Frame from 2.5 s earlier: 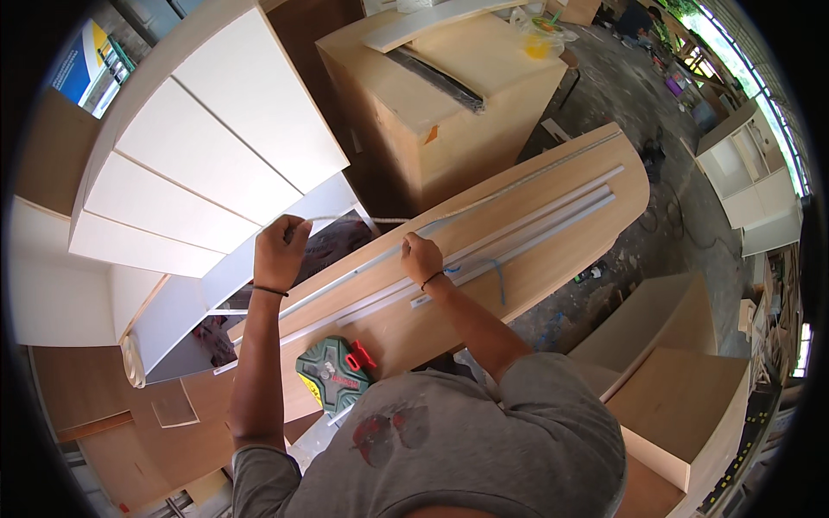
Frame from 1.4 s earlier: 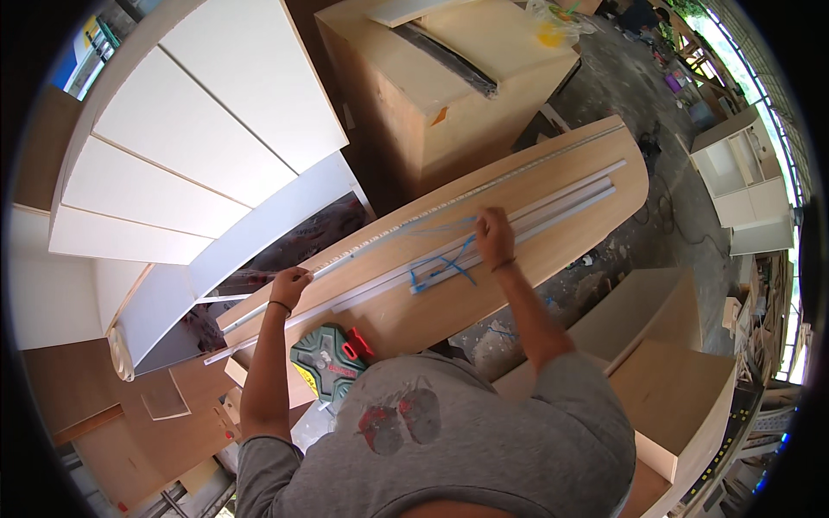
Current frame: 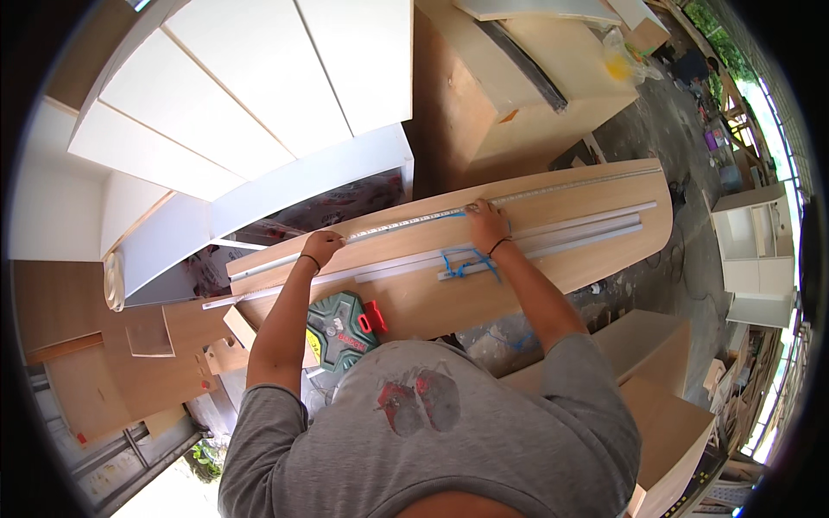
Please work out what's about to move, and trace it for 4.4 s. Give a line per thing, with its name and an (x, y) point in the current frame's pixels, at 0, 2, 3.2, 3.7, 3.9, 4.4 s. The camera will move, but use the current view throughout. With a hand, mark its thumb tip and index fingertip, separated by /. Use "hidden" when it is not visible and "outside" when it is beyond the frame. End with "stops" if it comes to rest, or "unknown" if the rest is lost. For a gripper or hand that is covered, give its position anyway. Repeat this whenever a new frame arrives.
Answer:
white LED light strip: (434, 216) (418, 211) (422, 208) (431, 208) (424, 213) (424, 217)
blue adhesive backing ribbon: (464, 258) (437, 256) (445, 240) (471, 255) (455, 260) (441, 271)
left hand: (343, 242)/(339, 242) (346, 220)/(345, 219) (356, 214)/(355, 211) (358, 212)/(357, 209) (354, 214)/(352, 212) (348, 216)/(346, 216)
right hand: (472, 222)/(467, 213) (440, 233)/(439, 229) (458, 204)/(459, 206) (436, 207)/(436, 213) (418, 210)/(419, 217) (359, 251)/(365, 253)

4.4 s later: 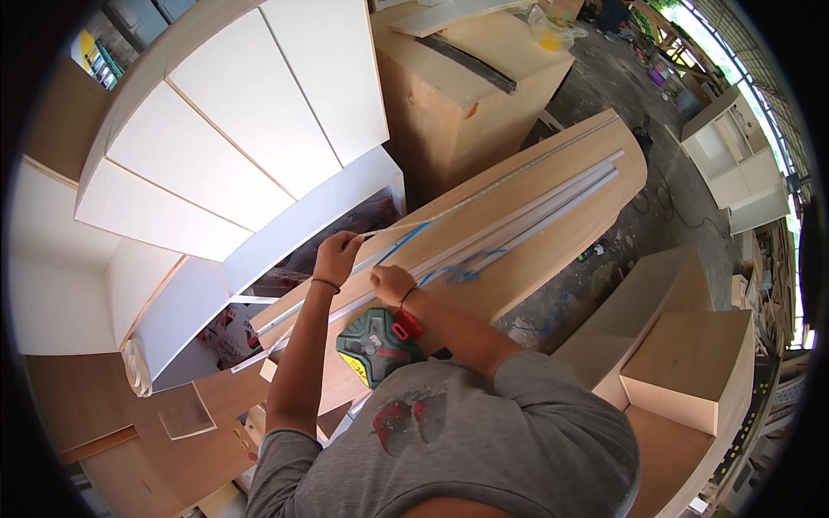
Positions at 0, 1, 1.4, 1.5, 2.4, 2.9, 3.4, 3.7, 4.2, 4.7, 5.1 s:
white LED light strip: (425, 220) (422, 226) (426, 226) (425, 226) (407, 240) (386, 250) (389, 248) (394, 250) (406, 256) (401, 245) (410, 243)
blue adhesive backing ribbon: (453, 273) (425, 300) (421, 301) (421, 301) (421, 301) (421, 301) (421, 301) (400, 276) (387, 273) (393, 303) (404, 300)
left hand: (358, 238)/(355, 240) (383, 258)/(379, 264) (364, 262)/(360, 261) (363, 263)/(358, 261) (364, 263)/(359, 262) (343, 281)/(341, 281) (351, 280)/(348, 274) (359, 282)/(355, 275) (371, 293)/(379, 288) (404, 247)/(405, 250) (401, 248)/(393, 252)
right hand: (374, 274)/(379, 275) (346, 340)/(335, 321) (459, 220)/(458, 213) (461, 219)/(459, 208) (420, 247)/(420, 239) (417, 248)/(413, 238) (402, 243)/(397, 238) (407, 243)/(402, 248) (388, 257)/(384, 258) (396, 268)/(393, 270) (409, 240)/(409, 247)

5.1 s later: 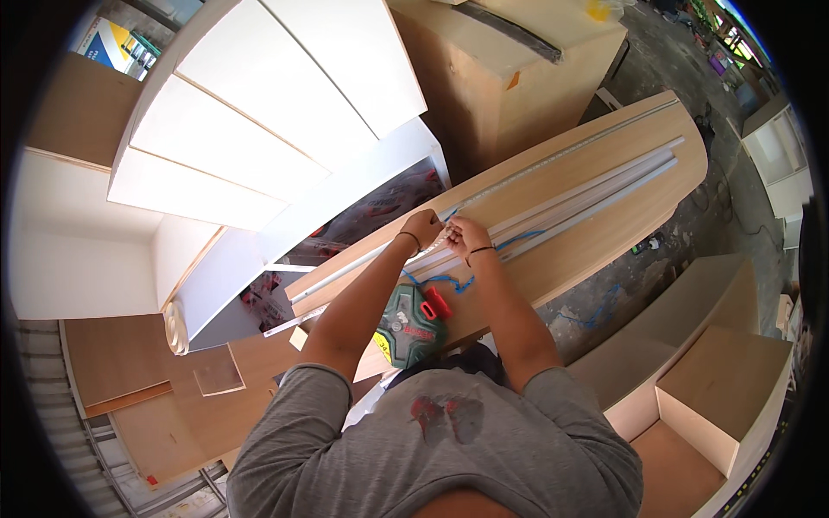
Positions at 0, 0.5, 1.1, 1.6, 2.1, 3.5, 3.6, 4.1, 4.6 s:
white LED light strip: (451, 219) (460, 215) (461, 211) (461, 207) (463, 206) (474, 195) (473, 198) (460, 205) (450, 211)
blue adhesive backing ribbon: (443, 277) (446, 277) (447, 279) (445, 277) (440, 277) (425, 277) (424, 278) (435, 263) (430, 261)
left hand: (441, 224)/(433, 227) (438, 224)/(432, 227) (438, 227)/(440, 230) (425, 234)/(424, 232) (447, 223)/(445, 216) (445, 198)/(442, 195) (445, 201)/(441, 200) (442, 218)/(438, 216) (399, 229)/(398, 228)
right hand: (450, 216)/(449, 224) (462, 214)/(461, 222) (473, 200)/(469, 203) (470, 201)/(465, 201) (468, 206)/(470, 200) (462, 209)/(460, 208) (465, 211)/(462, 211) (444, 225)/(443, 222) (392, 266)/(392, 265)

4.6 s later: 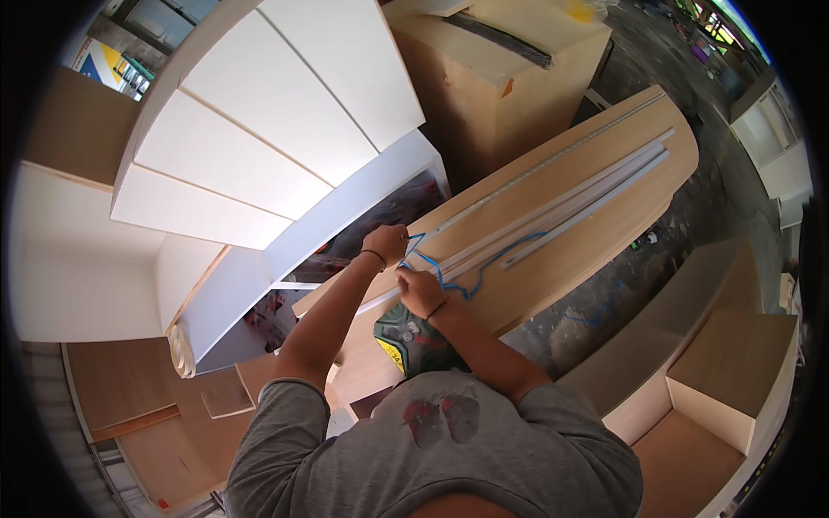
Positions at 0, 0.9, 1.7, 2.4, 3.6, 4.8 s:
white LED light strip: (453, 220) (419, 241) (431, 233) (435, 235) (398, 257) (401, 253)
blue adhesive backing ribbon: (437, 271) (358, 332) (407, 337) stops
left hand: (404, 240)/(403, 239) (352, 273)/(349, 272) (359, 276)/(354, 280) (362, 279)/(358, 283) (328, 305)/(328, 306) (317, 315)/(319, 308)
right hand: (400, 277)/(400, 276) (318, 386)/(320, 383) (471, 255)/(474, 254) (468, 226)/(475, 215) (431, 256)/(421, 246) (424, 271)/(418, 263)

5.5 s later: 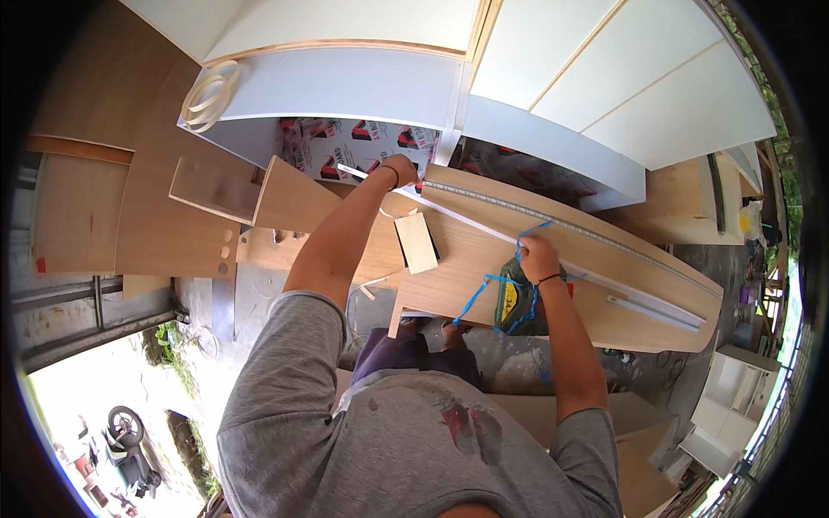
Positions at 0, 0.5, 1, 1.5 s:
blue adhesive backing ribbon: (508, 278) (484, 263) (468, 250) (463, 248)
left hand: (411, 183)/(404, 183) (407, 182)/(402, 180) (409, 182)/(402, 178) (390, 187)/(389, 178)
right hand: (520, 247)/(517, 240) (502, 251)/(503, 235) (488, 257)/(490, 235) (486, 253)/(487, 226)

